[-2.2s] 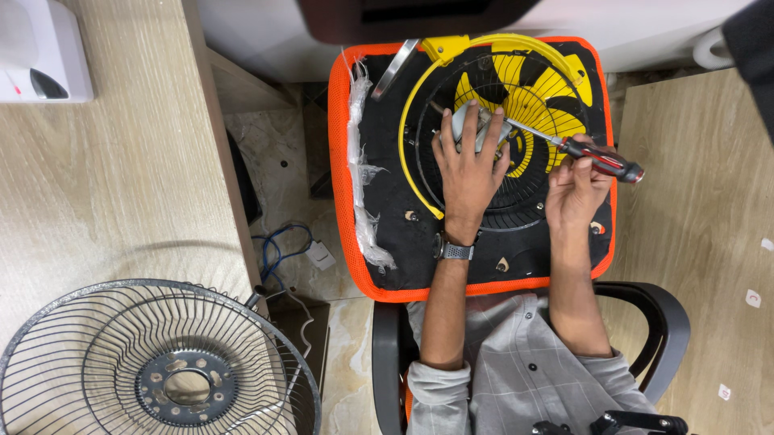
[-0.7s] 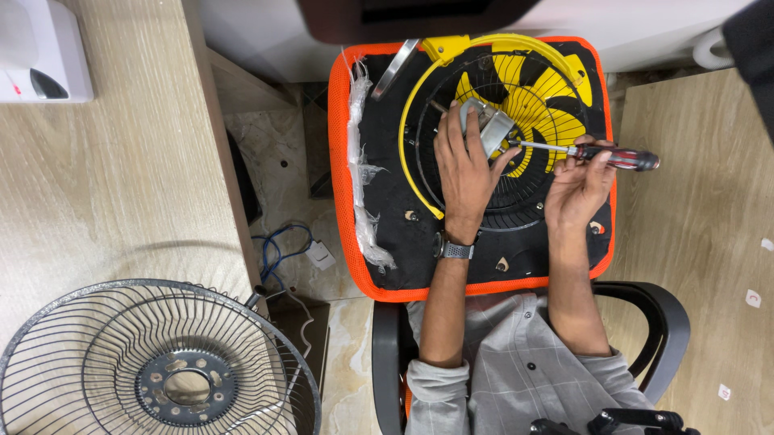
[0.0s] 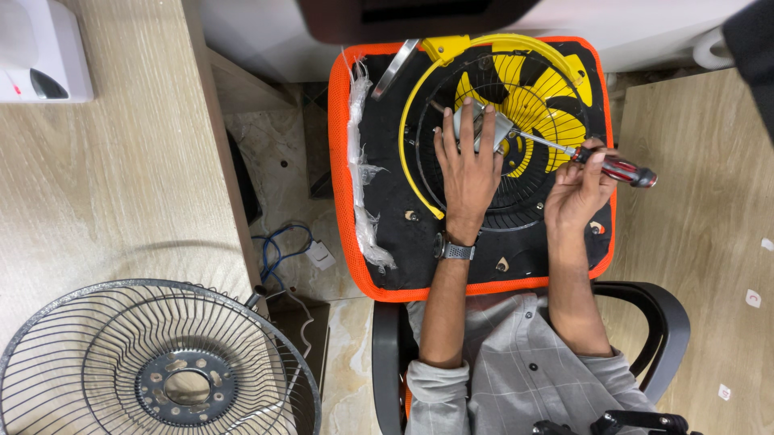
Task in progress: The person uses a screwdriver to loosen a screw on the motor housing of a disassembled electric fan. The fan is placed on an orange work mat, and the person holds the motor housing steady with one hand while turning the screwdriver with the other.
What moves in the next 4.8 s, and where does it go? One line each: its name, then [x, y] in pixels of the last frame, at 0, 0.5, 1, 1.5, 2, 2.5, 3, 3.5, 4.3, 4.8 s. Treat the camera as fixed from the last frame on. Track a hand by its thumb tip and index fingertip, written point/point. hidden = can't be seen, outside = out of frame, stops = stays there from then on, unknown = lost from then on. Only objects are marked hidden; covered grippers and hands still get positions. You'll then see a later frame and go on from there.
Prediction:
right hand: [602, 156]/[601, 152] [597, 155]/[607, 144] [582, 160]/[603, 140] [595, 159]/[602, 137] [592, 156]/[602, 137] [587, 154]/[600, 136] [589, 154]/[597, 143] [585, 156]/[600, 144] [583, 155]/[594, 146] [582, 160]/[600, 140]

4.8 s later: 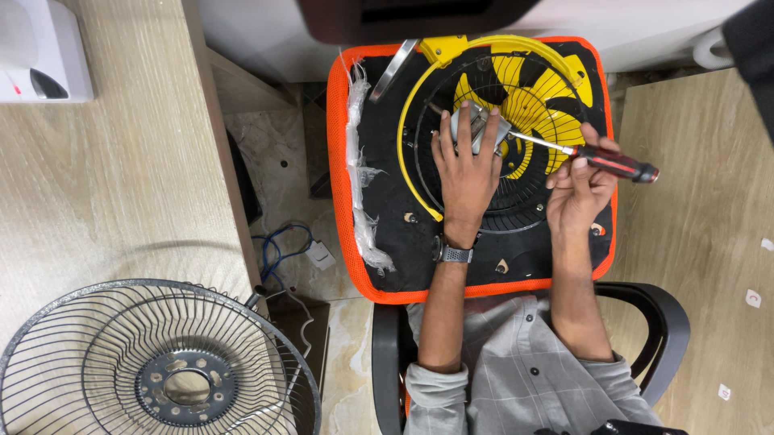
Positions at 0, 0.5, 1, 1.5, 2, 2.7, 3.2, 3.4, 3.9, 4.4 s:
red and black screwdriver: [600, 158] [603, 144] [618, 156] [620, 152] [616, 140] [603, 147] [604, 146] [602, 159] stops
yellow and black fan with silver motor: [496, 132] [499, 131] [515, 129] [516, 130] [509, 130] [497, 131] stops
left hand: [497, 155]/[495, 112] [498, 152]/[497, 110] [513, 153]/[516, 109] [515, 153]/[517, 109] [507, 154]/[508, 109] [502, 156]/[495, 112] [510, 146]/[488, 110] stops
right hand: [582, 161]/[600, 142] [588, 151]/[600, 132] [610, 160]/[620, 142] [601, 160]/[619, 140] [602, 154]/[613, 133] [594, 153]/[601, 133] [593, 151]/[601, 133] [588, 153]/[592, 144] stops

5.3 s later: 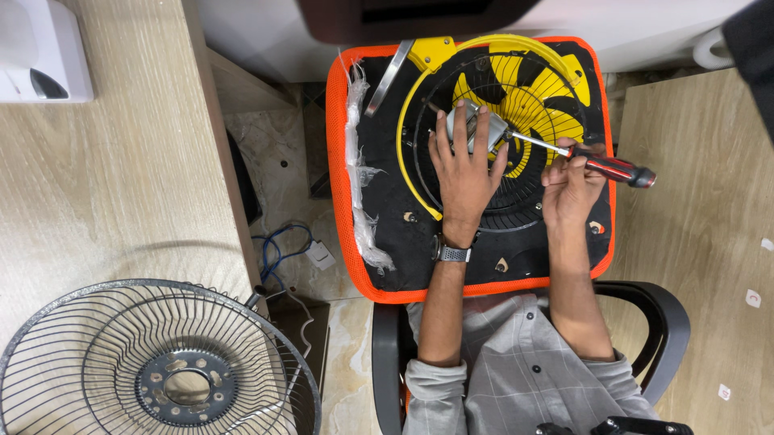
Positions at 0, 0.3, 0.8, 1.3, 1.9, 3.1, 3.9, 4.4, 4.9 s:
red and black screwdriver: [596, 162] [596, 146] [594, 166] [593, 163] [592, 165] [587, 159] stops
left hand: [506, 145]/[485, 110] [494, 157]/[485, 110] [493, 155]/[485, 109] [498, 155]/[481, 109] [511, 151]/[486, 110] [498, 151]/[493, 112] stops
right hand: [582, 154]/[581, 147] [589, 151]/[591, 132] [580, 158]/[593, 148] [585, 162]/[587, 149] [576, 167]/[577, 150] [575, 172]/[594, 147] [573, 169]/[592, 144] [578, 160]/[589, 146] [578, 162]/[588, 150]

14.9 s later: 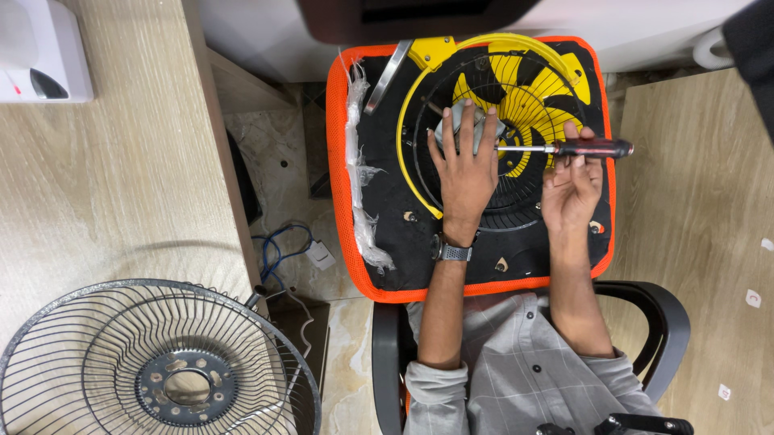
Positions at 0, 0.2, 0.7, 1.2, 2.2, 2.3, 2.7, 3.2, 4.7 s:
right hand: [579, 162]/[586, 140] [588, 152]/[580, 151] [580, 164]/[585, 144] [566, 167]/[577, 142] [579, 154]/[578, 149] [576, 161]/[581, 143] [576, 161]/[575, 141] [571, 163]/[578, 139] [576, 155]/[573, 155]

